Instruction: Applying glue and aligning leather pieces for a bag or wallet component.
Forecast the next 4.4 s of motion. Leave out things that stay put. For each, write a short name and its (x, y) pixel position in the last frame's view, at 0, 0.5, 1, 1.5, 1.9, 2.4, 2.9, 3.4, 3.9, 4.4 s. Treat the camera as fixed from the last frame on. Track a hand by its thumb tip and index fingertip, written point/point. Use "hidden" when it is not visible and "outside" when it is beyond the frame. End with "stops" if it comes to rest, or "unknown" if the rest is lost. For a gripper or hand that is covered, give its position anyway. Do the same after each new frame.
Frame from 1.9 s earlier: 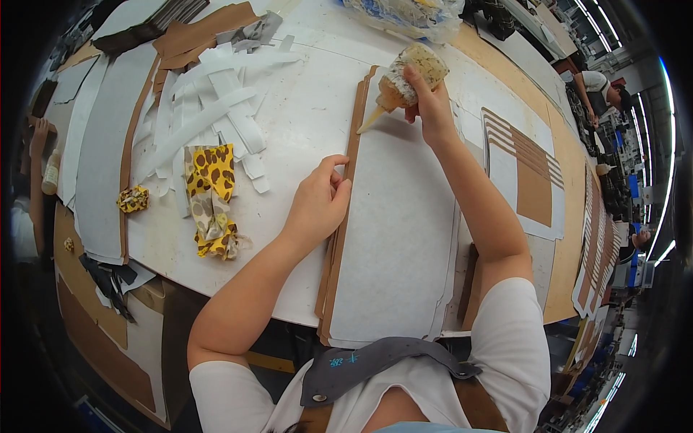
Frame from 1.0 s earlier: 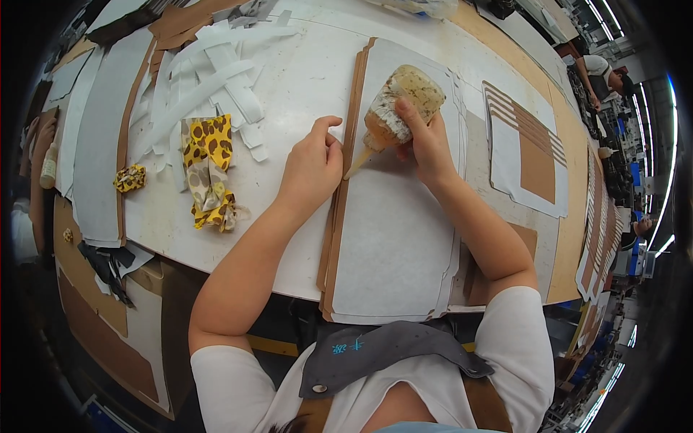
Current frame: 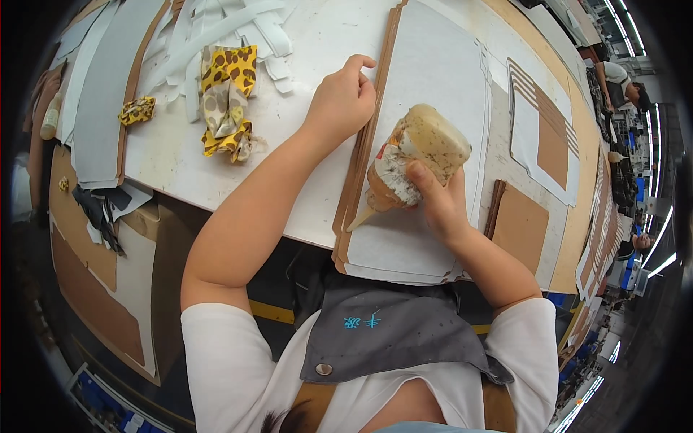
glue squeeze bottle: (414, 161) (427, 170) (437, 161) (486, 51) outside outside outside (444, 38) (433, 97) (421, 171)
right hand: (410, 165)/(403, 143) (442, 164)/(406, 155) (433, 178)/(434, 144) (508, 45)/(479, 43) outside outside outside (448, 25)/(440, 33) (438, 85)/(428, 88) (417, 176)/(409, 153)

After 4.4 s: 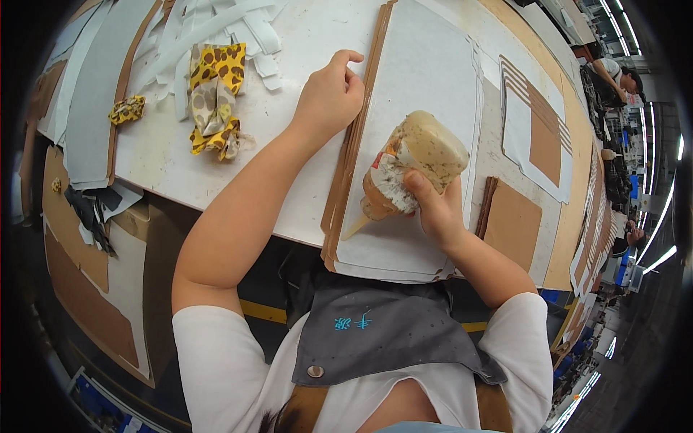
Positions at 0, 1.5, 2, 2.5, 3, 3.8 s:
glue squeeze bottle: (409, 168) (585, 239) (554, 198) (583, 221) (575, 215) (536, 200)
left hand: (354, 79)/(356, 63) (444, 175)/(450, 164) (486, 242)/(490, 219) (498, 272)/(496, 259) (489, 274)/(494, 261) (482, 267)/(493, 239)
right hand: (405, 173)/(397, 150) (598, 245)/(590, 228) (542, 203)/(559, 183) (593, 229)/(589, 210) (586, 224)/(580, 203) (508, 214)/(547, 183)

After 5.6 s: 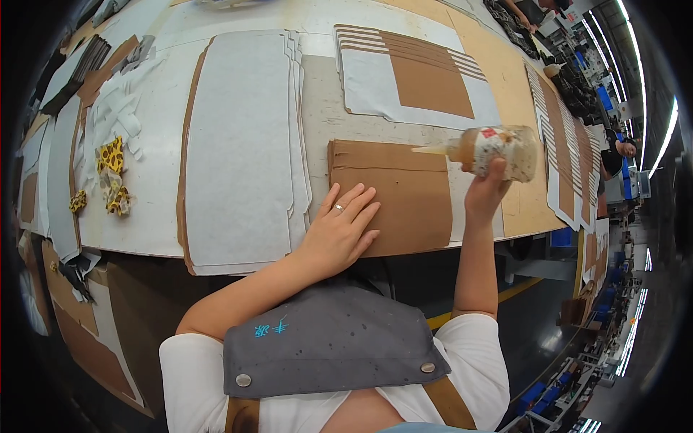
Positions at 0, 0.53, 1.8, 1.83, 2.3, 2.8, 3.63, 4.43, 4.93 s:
glue squeeze bottle: (493, 152) (387, 142) (508, 169) (512, 170) (421, 134) (401, 138) (474, 155) (588, 181) (519, 195)
right hand: (496, 161)/(504, 140) (361, 172)/(400, 120) (493, 169)/(517, 157) (499, 168)/(521, 157) (416, 146)/(431, 117) (375, 163)/(414, 117) (451, 161)/(482, 141) (600, 204)/(588, 180) (531, 178)/(531, 177)

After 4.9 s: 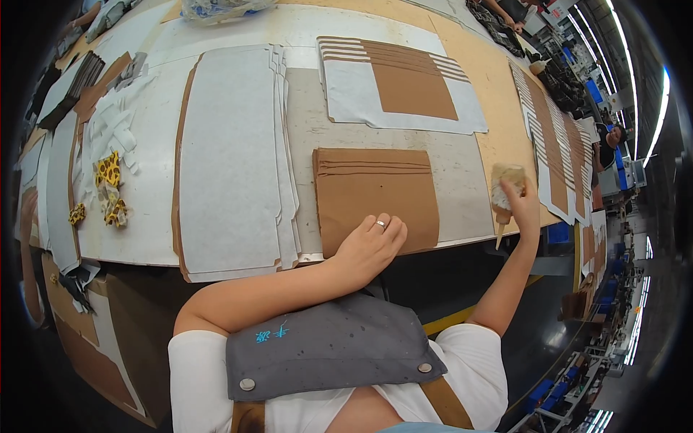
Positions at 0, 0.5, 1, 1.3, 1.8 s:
glue squeeze bottle: (506, 192) (491, 202) stops
brown leather rectangle: (379, 209) (381, 208) (376, 207) (377, 234) (408, 176)
left hand: (388, 253)/(402, 225) (392, 242)/(398, 235) (398, 248)/(398, 239) (418, 195)/(403, 204) (407, 186)/(401, 174)
right hand: (517, 174)/(518, 173) (495, 192)/(512, 188) (432, 212)/(420, 220) (417, 221)/(409, 217) (412, 213)/(407, 200)

